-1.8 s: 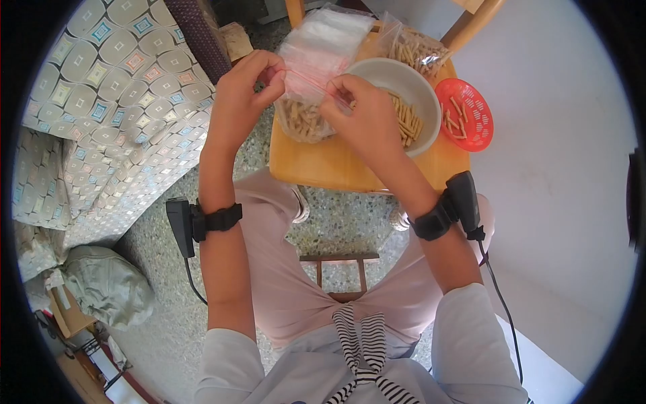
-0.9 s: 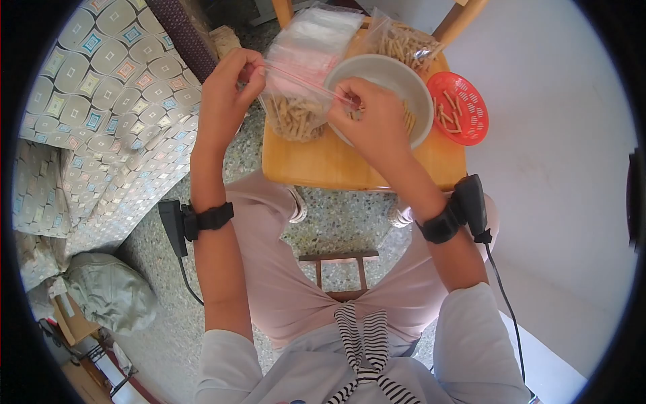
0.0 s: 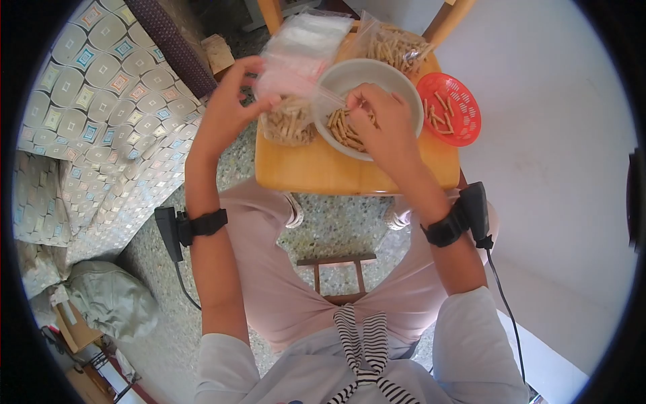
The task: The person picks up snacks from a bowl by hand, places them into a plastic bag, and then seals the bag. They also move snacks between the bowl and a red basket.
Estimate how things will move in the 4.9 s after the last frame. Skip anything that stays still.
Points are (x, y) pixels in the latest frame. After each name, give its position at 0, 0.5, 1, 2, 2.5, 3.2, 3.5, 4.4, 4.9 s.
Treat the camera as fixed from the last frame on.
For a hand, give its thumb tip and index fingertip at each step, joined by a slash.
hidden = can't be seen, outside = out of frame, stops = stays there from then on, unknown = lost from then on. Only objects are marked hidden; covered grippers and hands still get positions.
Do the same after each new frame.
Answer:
clear zip bag filled with snack sticks: (290, 115) (295, 100) (276, 99) (396, 23) (411, 38) (430, 52) (421, 44) (405, 43) (405, 43)
left hand: (276, 101)/(263, 65) (311, 113)/(272, 61) (282, 92)/(259, 72) (385, 36)/outside (398, 47)/(413, 16) (411, 59)/(437, 35) (409, 61)/(428, 19) (287, 64)/(294, 49) (281, 93)/(289, 77)
right hand: (351, 115)/(351, 109) (334, 159)/(334, 123) (339, 169)/(327, 140) (356, 121)/(370, 93) (352, 137)/(364, 112) (348, 141)/(362, 116) (348, 141)/(363, 118) (350, 159)/(348, 130) (344, 154)/(342, 132)

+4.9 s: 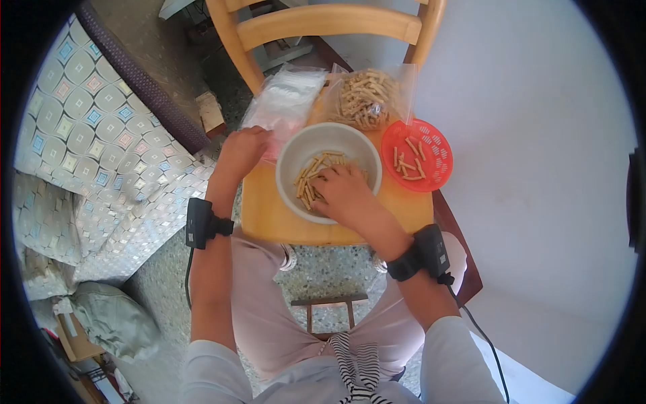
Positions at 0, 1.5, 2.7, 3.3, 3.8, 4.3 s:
clear empty zip bag: (284, 109) (317, 138) (237, 139) (255, 154) (278, 152) (302, 157)
left hand: (263, 151)/(269, 135) (315, 159)/(319, 136) (226, 133)/(226, 118) (249, 138)/(247, 126) (258, 134)/(258, 117) (288, 141)/(291, 138)
right hand: (316, 206)/(315, 186) (317, 150)/(326, 143) (316, 187)/(316, 171) (327, 188)/(322, 172) (301, 185)/(300, 167) (318, 149)/(328, 138)

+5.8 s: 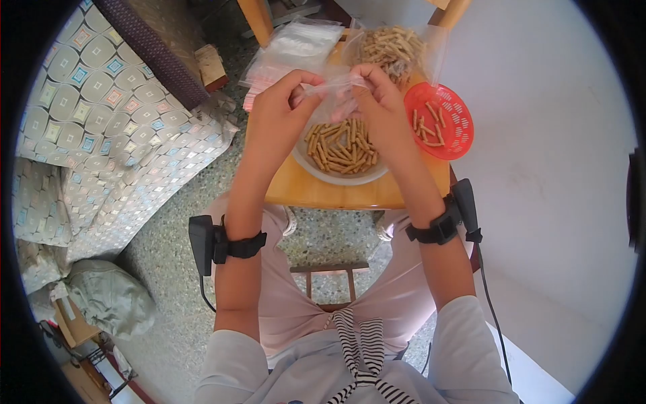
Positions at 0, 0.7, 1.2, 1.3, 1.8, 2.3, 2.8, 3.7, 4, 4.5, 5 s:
clear empty zip bag: (333, 99) (339, 100) (316, 104) (320, 104) (261, 108) (266, 140) (269, 160) (281, 168) (277, 169) (273, 169) (271, 167)
tan snack stick: hidden hidden hidden hidden hidden hidden (337, 126) (327, 109) (322, 98) (319, 110) (293, 133)
left hand: (319, 97)/(317, 85) (327, 105)/(327, 83) (291, 94)/(280, 58) (302, 104)/(291, 62) (246, 113)/(235, 113) (264, 126)/(247, 119) (286, 113)/(275, 100) (323, 119)/(320, 101) (311, 110)/(308, 96) (302, 113)/(300, 91) (280, 140)/(266, 109)
right hand: (347, 82)/(343, 74) (351, 91)/(364, 85) (336, 108)/(345, 83) (338, 108)/(346, 78) (329, 132)/(332, 102) (342, 149)/(341, 140) (337, 129)/(337, 128) (329, 111)/(329, 98) (331, 105)/(331, 87) (321, 117)/(319, 105) (303, 142)/(310, 130)

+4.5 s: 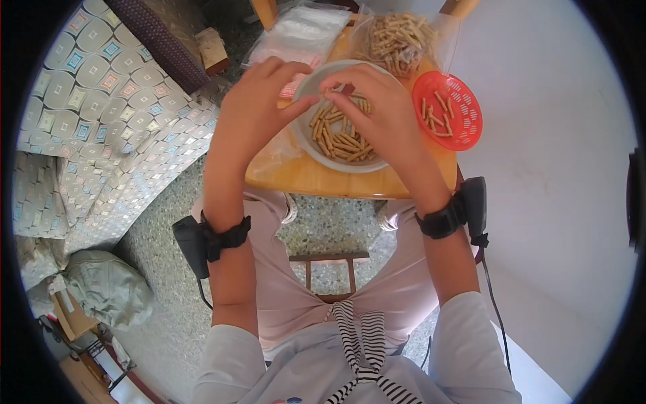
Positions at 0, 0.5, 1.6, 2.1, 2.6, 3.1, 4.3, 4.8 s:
clear empty zip bag: (277, 155) (274, 152) (271, 112) (275, 121) (279, 130) hidden hidden (272, 124)
tan snack stick: (328, 93) (298, 117) hidden hidden hidden hidden hidden hidden
tan snack stick: hidden hidden hidden hidden (357, 106) (330, 88) (324, 94) (292, 112)
left hand: (310, 97)/(307, 73) (284, 125)/(270, 93) (263, 85)/(261, 54) (265, 97)/(272, 86) (287, 95)/(284, 74) (322, 96)/(326, 78) (321, 94)/(321, 77) (268, 97)/(267, 70)
right hand: (330, 100)/(329, 87) (309, 126)/(317, 114) (309, 105)/(305, 90) (351, 142)/(344, 129) (347, 107)/(350, 105) (338, 98)/(337, 85) (331, 103)/(334, 91) (295, 118)/(296, 109)

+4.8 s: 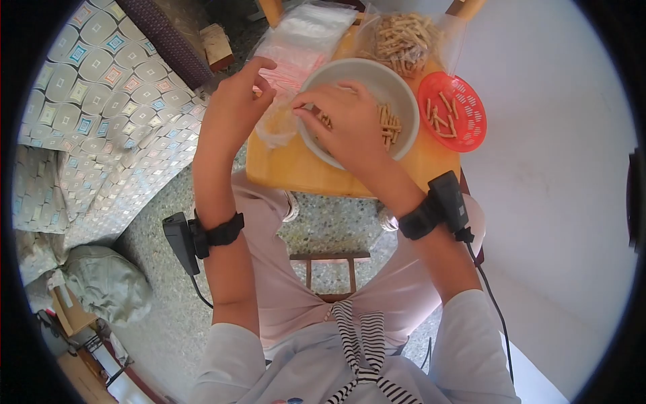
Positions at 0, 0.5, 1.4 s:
left hand: (273, 94)/(272, 67) (272, 91)/(270, 73) (320, 107)/(325, 83)
right hand: (300, 115)/(301, 106) (344, 103)/(334, 89) (347, 119)/(348, 108)

